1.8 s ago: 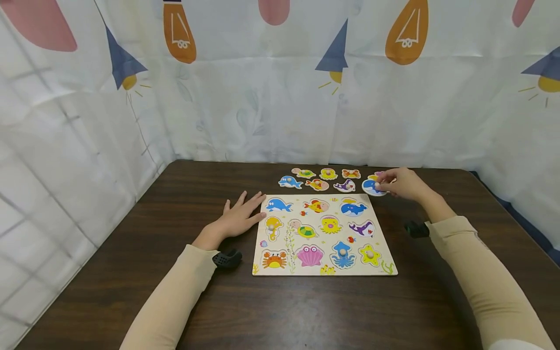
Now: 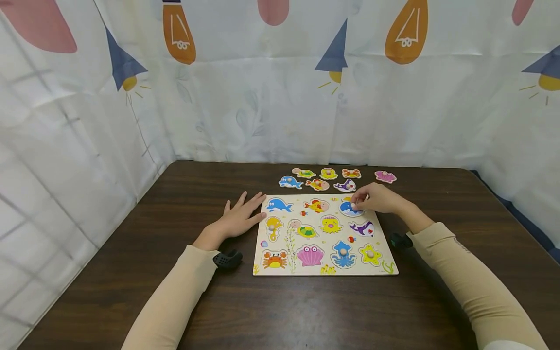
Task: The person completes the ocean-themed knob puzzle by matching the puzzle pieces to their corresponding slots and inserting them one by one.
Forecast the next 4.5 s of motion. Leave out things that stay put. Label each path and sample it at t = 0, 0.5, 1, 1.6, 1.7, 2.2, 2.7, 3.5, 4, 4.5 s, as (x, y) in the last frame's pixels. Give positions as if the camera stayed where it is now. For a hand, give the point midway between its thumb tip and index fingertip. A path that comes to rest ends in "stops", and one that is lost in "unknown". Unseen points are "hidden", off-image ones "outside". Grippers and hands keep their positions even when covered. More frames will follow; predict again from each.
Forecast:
right hand: (346, 208) (348, 207) (346, 208) (348, 202) (349, 198) (347, 188) stops

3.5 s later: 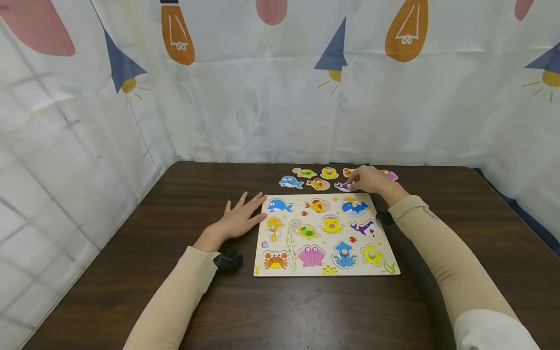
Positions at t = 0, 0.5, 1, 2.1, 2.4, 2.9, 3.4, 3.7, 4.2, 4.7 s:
purple orca puzzle piece: (347, 186) (347, 185) (348, 186) (354, 205) (357, 213) (361, 226) stops
right hand: (342, 187) (343, 187) (345, 189) (350, 210) (355, 220) (358, 232) stops

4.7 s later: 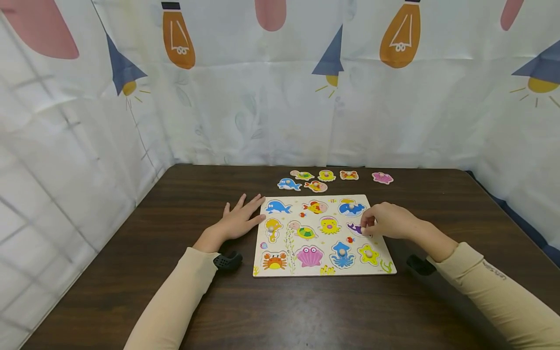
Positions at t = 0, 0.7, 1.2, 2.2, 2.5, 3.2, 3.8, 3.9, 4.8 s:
right hand: (355, 235) (356, 234) (365, 214) (377, 172) (379, 174) (376, 177) stops

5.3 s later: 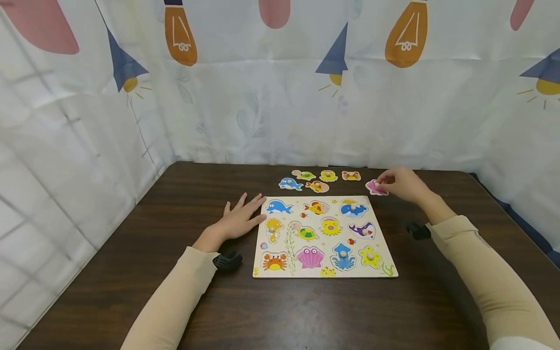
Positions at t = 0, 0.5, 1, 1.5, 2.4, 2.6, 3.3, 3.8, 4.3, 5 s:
pink shell puzzle piece: (377, 188) (366, 197) (350, 213) (333, 232) (311, 258) stops
right hand: (371, 186) (359, 197) (344, 214) (324, 236) (303, 261) (302, 260) (300, 260) (299, 261) (299, 261) (308, 231)

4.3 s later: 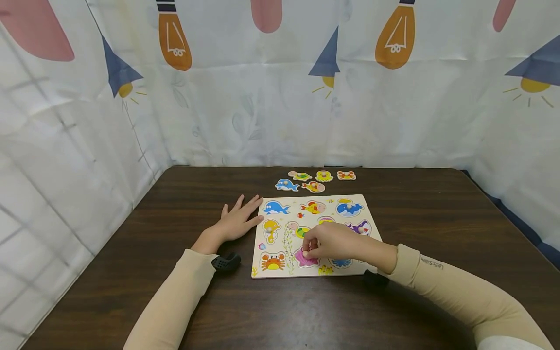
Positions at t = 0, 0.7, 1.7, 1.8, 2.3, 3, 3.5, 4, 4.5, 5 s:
orange and yellow fish puzzle piece: (314, 187) (314, 187) (314, 187) (314, 187) (314, 187) (313, 187) (314, 185) (315, 191) (314, 201) (313, 207)
right hand: (297, 260) (305, 230) (305, 177) (305, 178) (305, 185) (305, 187) (306, 185) (308, 192) (307, 201) (304, 207)

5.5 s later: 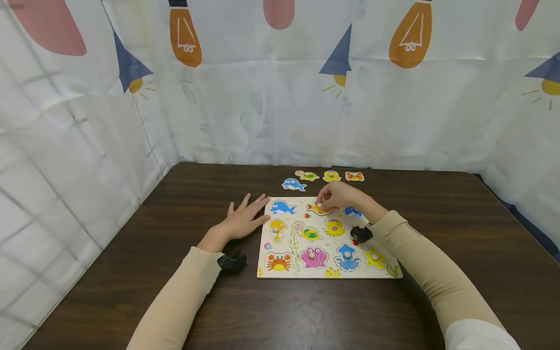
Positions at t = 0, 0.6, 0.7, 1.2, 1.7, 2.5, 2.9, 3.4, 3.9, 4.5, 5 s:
right hand: (311, 208) (311, 208) (311, 208) (311, 208) (311, 209) (324, 190) (345, 171) (350, 174) stops

